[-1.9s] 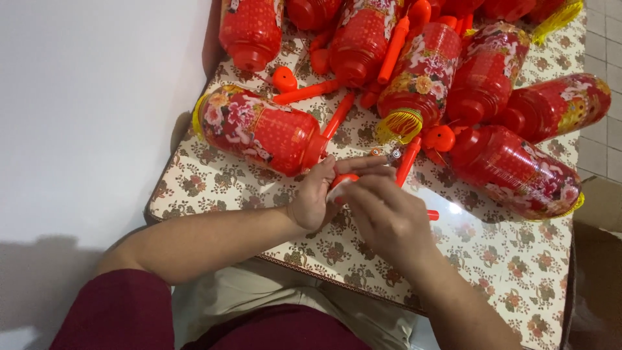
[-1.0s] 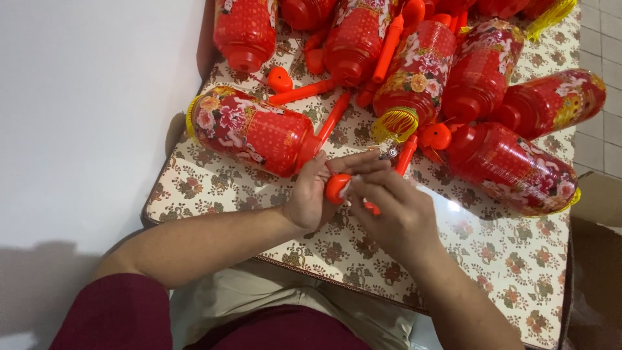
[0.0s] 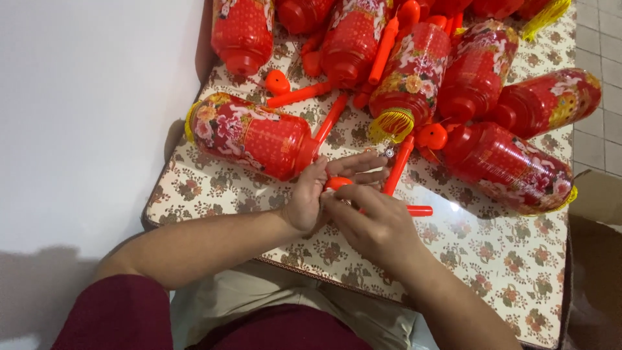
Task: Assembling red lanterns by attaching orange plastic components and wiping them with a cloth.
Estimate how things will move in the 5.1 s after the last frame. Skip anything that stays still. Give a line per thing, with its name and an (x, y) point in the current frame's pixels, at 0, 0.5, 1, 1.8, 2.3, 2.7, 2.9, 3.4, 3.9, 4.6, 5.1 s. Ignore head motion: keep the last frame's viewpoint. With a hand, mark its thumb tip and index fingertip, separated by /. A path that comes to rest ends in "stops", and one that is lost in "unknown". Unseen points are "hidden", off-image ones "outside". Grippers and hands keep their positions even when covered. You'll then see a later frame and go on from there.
small white wiping cloth: (328, 193) (350, 182) (326, 197) (337, 188) (344, 202) (356, 195) (351, 191) (339, 180) (327, 190) (348, 178) (337, 182)
left hand: (319, 158)/(375, 151) (318, 157)/(373, 151) (316, 157)/(372, 155) (316, 153)/(374, 156) (324, 157)/(381, 161) (324, 162)/(378, 158) (324, 161)/(383, 156) (320, 154)/(371, 146) (328, 155)/(382, 175) (317, 155)/(372, 162) (323, 159)/(380, 167)
right hand: (334, 203)/(325, 201) (358, 184)/(355, 181) (331, 203)/(324, 204) (331, 202)/(329, 183) (335, 205)/(333, 188) (349, 195)/(342, 179) (342, 201)/(338, 183) (338, 194)/(335, 175) (334, 203)/(333, 192) (353, 183)/(352, 182) (344, 189)/(339, 181)

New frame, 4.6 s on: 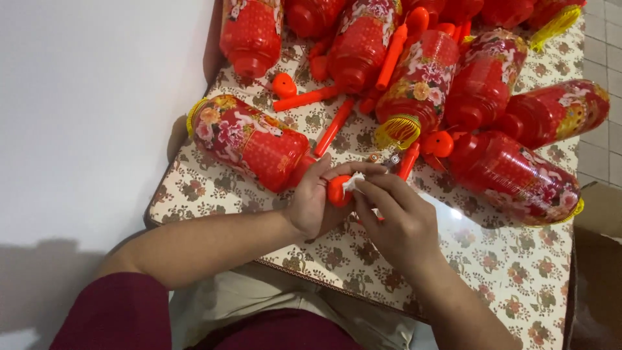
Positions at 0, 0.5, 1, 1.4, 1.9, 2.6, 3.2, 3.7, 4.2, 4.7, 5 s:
small white wiping cloth: (354, 182) (342, 185) (339, 184) (331, 190) (334, 189) (333, 194) (330, 202) (352, 181) (349, 185) (341, 188) (349, 186)
right hand: (359, 187)/(358, 185) (349, 193)/(345, 185) (342, 189)/(341, 177) (337, 203)/(331, 183) (333, 207)/(334, 195) (337, 205)/(342, 194) (338, 212)/(329, 208) (355, 193)/(354, 191) (351, 198)/(352, 193) (345, 202)/(346, 206) (351, 199)/(351, 204)

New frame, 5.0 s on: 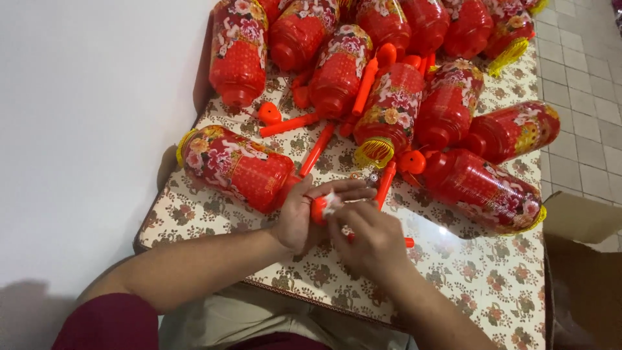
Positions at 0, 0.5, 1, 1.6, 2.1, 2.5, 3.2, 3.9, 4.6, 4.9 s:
small white wiping cloth: (331, 203) (331, 213) (334, 210) (337, 201) (334, 203) (331, 205) (328, 205) (332, 218) (341, 216) (349, 209)
left hand: (307, 175)/(363, 182) (309, 175)/(366, 183) (310, 176)/(367, 184) (319, 176)/(367, 187) (322, 180)/(365, 194) (322, 181)/(369, 193) (318, 177)/(370, 186) (312, 172)/(367, 182) (316, 175)/(370, 184) (317, 175)/(370, 184)
right hand: (334, 216)/(334, 220) (330, 224)/(330, 220) (332, 222)/(337, 222) (338, 214)/(342, 208) (334, 211)/(337, 203) (331, 214)/(333, 202) (331, 216)/(336, 205) (338, 224)/(336, 218) (340, 224)/(342, 220) (351, 213)/(350, 209)

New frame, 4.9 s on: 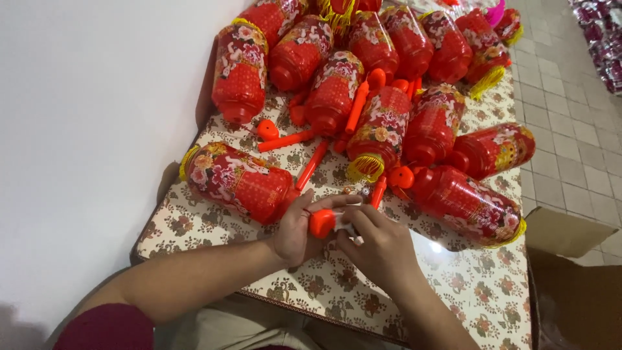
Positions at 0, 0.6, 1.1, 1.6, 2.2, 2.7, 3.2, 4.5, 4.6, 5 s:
red floral lantern with yellow tassel: (239, 182) (239, 182) (239, 182) (272, 172) (258, 194) (266, 190) (257, 217) (325, 255) (327, 251) (333, 241)
round orange plastic handle cap: (322, 223) (319, 217) (323, 218) (345, 217) (353, 212) (352, 209) (363, 209) (379, 206) (377, 201) (379, 190)
small white wiping cloth: (342, 221) (319, 225) (328, 231) (353, 235) (360, 234) (361, 232) (385, 225) (398, 207) (412, 211) (437, 220)
left hand: (312, 188)/(362, 198) (306, 189)/(360, 194) (309, 191)/(356, 188) (318, 217)/(348, 189) (319, 270)/(313, 239) (287, 250)/(316, 184) (292, 272)/(309, 187) (332, 241)/(359, 211) (334, 241)/(361, 208) (334, 261)/(365, 193)
right hand: (344, 225)/(344, 221) (317, 233)/(317, 227) (316, 235)/(321, 224) (338, 231)/(347, 230) (342, 232)/(359, 227) (348, 228)/(359, 228) (367, 224)/(372, 220) (411, 220)/(392, 205) (410, 216)/(400, 198) (425, 220)/(447, 200)

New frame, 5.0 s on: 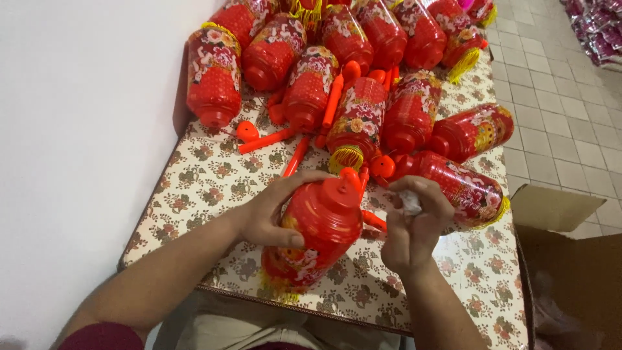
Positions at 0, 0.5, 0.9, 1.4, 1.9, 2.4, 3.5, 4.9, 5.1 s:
red floral lantern with yellow tassel: (313, 233) (330, 234) (324, 215) (321, 221) (320, 220) (317, 221) (321, 218) (316, 216) (313, 217)
round orange plastic handle cap: (350, 178) (365, 172) (359, 148) (349, 159) (349, 159) (349, 162) (356, 161) stops
small white wiping cloth: (409, 202) (390, 216) (392, 183) (369, 189) (349, 195) (350, 199) (362, 187) (366, 186) (360, 198)
left hand: (308, 252)/(338, 182) (331, 255)/(339, 188) (319, 234)/(340, 162) (326, 235)/(342, 168) (326, 236)/(343, 168) (325, 239)/(341, 171) (321, 226)/(338, 172) (319, 212)/(348, 171) (321, 213)/(346, 173)
right hand: (399, 204)/(416, 181) (396, 222)/(388, 199) (390, 182)/(411, 181) (377, 190)/(358, 178) (351, 196)/(346, 196) (348, 205)/(346, 203) (367, 190)/(366, 182) (366, 188)/(369, 182) (362, 201)/(365, 195)

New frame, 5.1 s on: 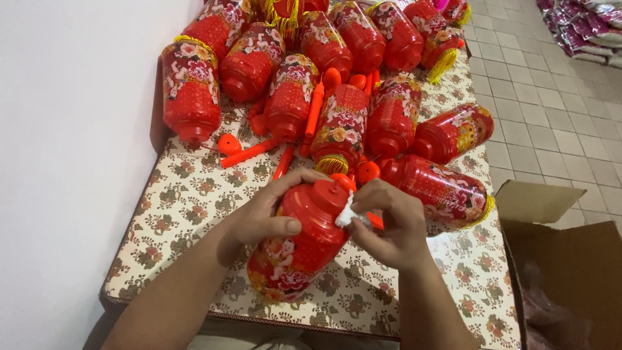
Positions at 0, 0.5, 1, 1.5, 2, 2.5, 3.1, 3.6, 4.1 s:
red floral lantern with yellow tassel: (299, 239) (301, 237) (290, 238) (286, 250) (288, 258) (287, 259) (287, 258) (286, 258) (282, 255)
round orange plastic handle cap: (342, 182) (343, 182) (342, 183) (315, 182) stops
small white wiping cloth: (347, 214) (344, 221) (347, 220) (331, 206) (326, 208) (324, 210) (322, 212) (319, 209) (295, 230)
left hand: (306, 237)/(331, 190) (309, 243)/(334, 179) (274, 198)/(322, 163) (274, 210)/(309, 174) (272, 212)/(312, 179) (273, 217)/(312, 182) (276, 215)/(313, 181) (270, 210)/(310, 176) (264, 210)/(299, 182)
right hand: (348, 218)/(351, 211) (346, 222)/(338, 214) (345, 219)/(340, 214) (333, 214)/(317, 215) (335, 217)/(325, 215) (336, 224)/(317, 220) (334, 235)/(317, 207) (325, 229)/(315, 216) (304, 251)/(289, 242)

